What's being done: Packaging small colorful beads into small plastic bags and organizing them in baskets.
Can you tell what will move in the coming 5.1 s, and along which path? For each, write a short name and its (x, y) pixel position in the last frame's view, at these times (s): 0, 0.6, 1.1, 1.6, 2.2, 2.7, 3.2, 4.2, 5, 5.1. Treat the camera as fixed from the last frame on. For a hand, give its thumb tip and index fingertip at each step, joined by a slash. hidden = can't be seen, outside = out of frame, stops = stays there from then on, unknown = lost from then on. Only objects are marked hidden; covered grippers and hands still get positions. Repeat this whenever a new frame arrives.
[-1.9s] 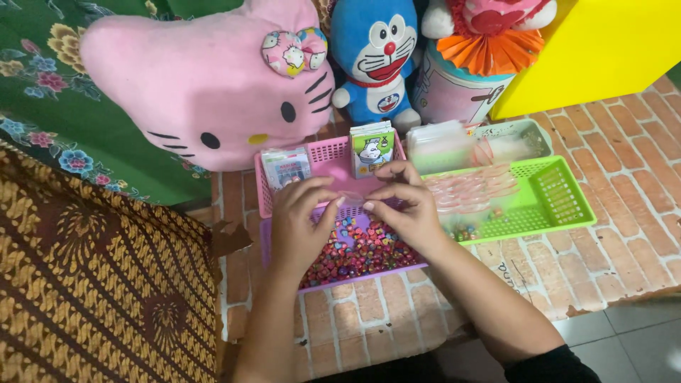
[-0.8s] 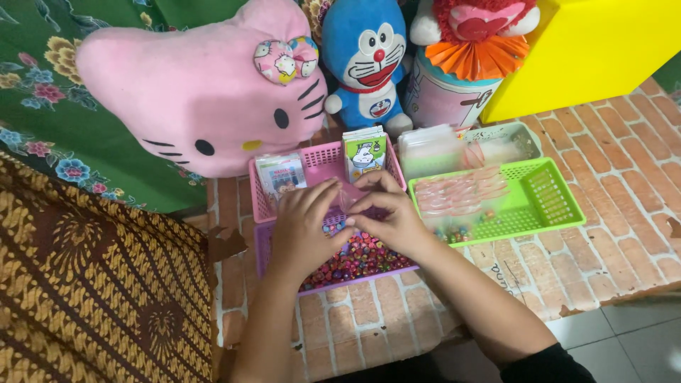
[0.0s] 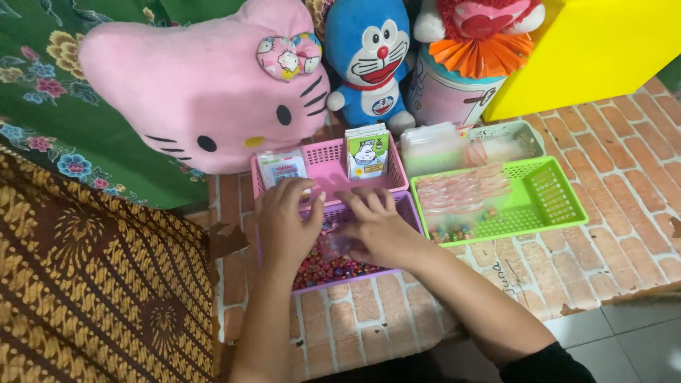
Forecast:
small clear zip bag: (334, 240) (338, 207) (354, 196) (349, 200) (343, 202) (342, 202) (340, 202) (322, 185) (315, 189) (315, 189)
left hand: (322, 197)/(316, 186) (323, 191)/(319, 188) (357, 212)/(338, 190) (363, 215)/(343, 192) (357, 213)/(339, 186) (358, 217)/(344, 175) (353, 212)/(343, 182) (341, 197)/(324, 165) (334, 196)/(318, 170) (333, 199)/(317, 172)
right hand: (351, 256)/(344, 235) (353, 209)/(353, 205) (356, 211)/(356, 206) (356, 210)/(358, 209) (373, 209)/(350, 192) (363, 208)/(356, 206) (374, 204)/(368, 196) (387, 228)/(390, 230) (390, 235)/(386, 235) (398, 236)/(396, 237)

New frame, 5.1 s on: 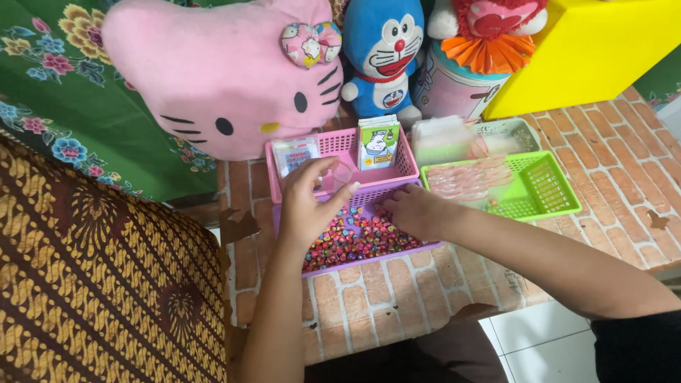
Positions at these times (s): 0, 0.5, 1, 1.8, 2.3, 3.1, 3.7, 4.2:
small clear zip bag: (337, 176) (342, 190) (332, 184) (328, 192) (313, 188) (314, 189) (319, 185) (321, 181)
green and orange beads: hidden (367, 183) (356, 195) (339, 213) (314, 208) (313, 209) (317, 205) (317, 200)
left hand: (355, 186)/(339, 160) (352, 205)/(345, 175) (346, 198)/(336, 168) (323, 187)/(327, 164) (295, 177)/(331, 161) (300, 179)/(334, 163) (309, 179)/(336, 163) (314, 178)/(338, 164)
right hand: (406, 220)/(404, 221) (372, 187)/(372, 177) (367, 171)/(356, 163) (352, 212)/(349, 207) (350, 208)/(349, 207) (349, 222)/(349, 215) (359, 213)/(360, 216) (364, 224)/(361, 215)

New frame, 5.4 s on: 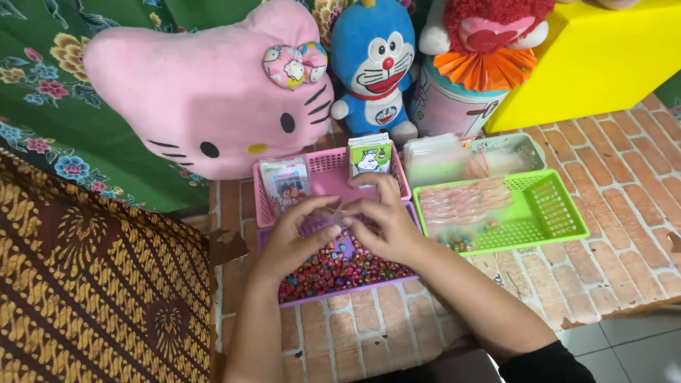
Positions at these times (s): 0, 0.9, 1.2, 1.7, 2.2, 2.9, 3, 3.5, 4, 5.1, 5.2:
small clear zip bag: (329, 217) (333, 198) (329, 197) (335, 192) (334, 193) (331, 195) (334, 194) (334, 194) (330, 194) (338, 212) (338, 212)
left hand: (342, 234)/(338, 201) (340, 232)/(332, 212) (340, 233)/(334, 208) (333, 222)/(326, 205) (339, 226)/(330, 209) (337, 224)/(331, 203) (338, 226)/(331, 203) (339, 222)/(332, 209) (332, 214)/(326, 207) (339, 215)/(339, 214) (339, 215)/(338, 214)

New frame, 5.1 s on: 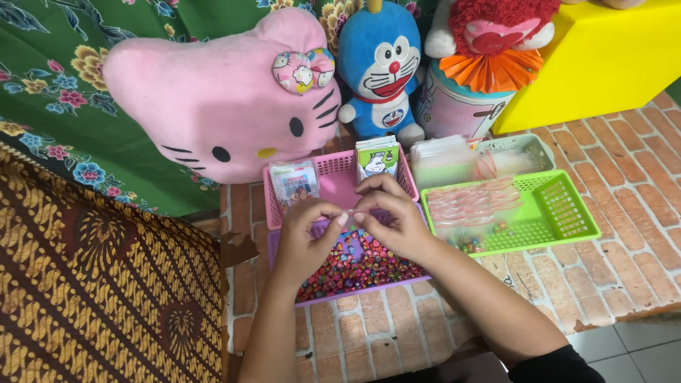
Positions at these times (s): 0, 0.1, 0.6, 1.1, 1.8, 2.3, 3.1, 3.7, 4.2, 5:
small clear zip bag: (345, 215) (345, 215) (349, 219) (347, 214) (334, 196) (330, 196) (335, 197) (351, 196) (349, 208) (349, 214)
right hand: (355, 214)/(355, 213) (355, 216)/(355, 214) (354, 217)/(354, 214) (360, 209)/(357, 207) (351, 217)/(352, 209) (352, 218)/(350, 210) (355, 209)/(355, 201) (363, 201)/(359, 193) (359, 207)/(354, 201) (356, 212)/(356, 210)

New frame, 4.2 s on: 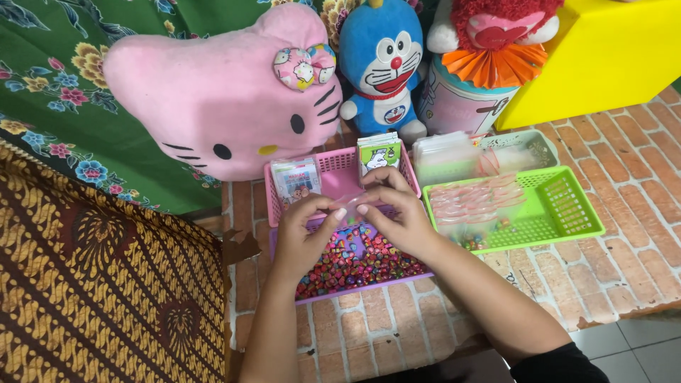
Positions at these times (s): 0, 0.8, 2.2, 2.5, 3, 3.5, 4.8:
small clear zip bag: (350, 207) (350, 213) (349, 211) (343, 213) (336, 209) (337, 194) (345, 191)
left hand: (344, 212)/(342, 209) (350, 213)/(349, 210) (343, 210)/(344, 210) (330, 207)/(332, 204) (321, 203)/(323, 197) (343, 211)/(343, 209) (348, 217)/(349, 207)
right hand: (360, 206)/(356, 201) (357, 211)/(357, 209) (355, 214)/(355, 202) (346, 230)/(346, 220) (347, 228)/(356, 225) (349, 218)/(352, 217) (363, 204)/(357, 206)

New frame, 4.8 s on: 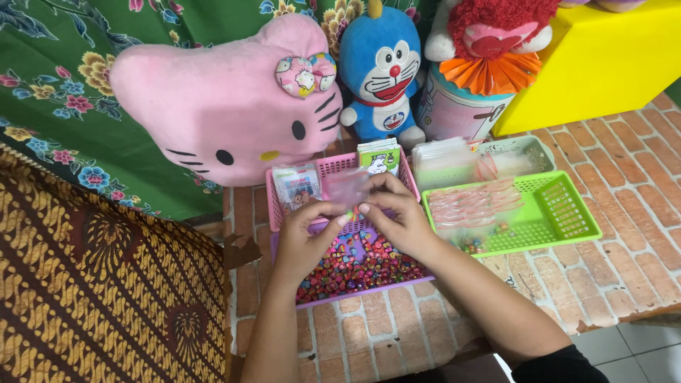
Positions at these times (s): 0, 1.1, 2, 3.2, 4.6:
small clear zip bag: (345, 193) (362, 218) (516, 207) (498, 206) (498, 206)
small clear zip bag: hidden hidden hidden (525, 166) (373, 196)
left hand: (347, 219)/(348, 209) (354, 234)/(356, 219) (377, 258)/(376, 201) (374, 254)/(373, 202) (368, 233)/(351, 184)
right hand: (362, 206)/(357, 208) (375, 214)/(369, 210) (551, 225)/(551, 219) (536, 181)/(532, 176) (389, 196)/(384, 193)

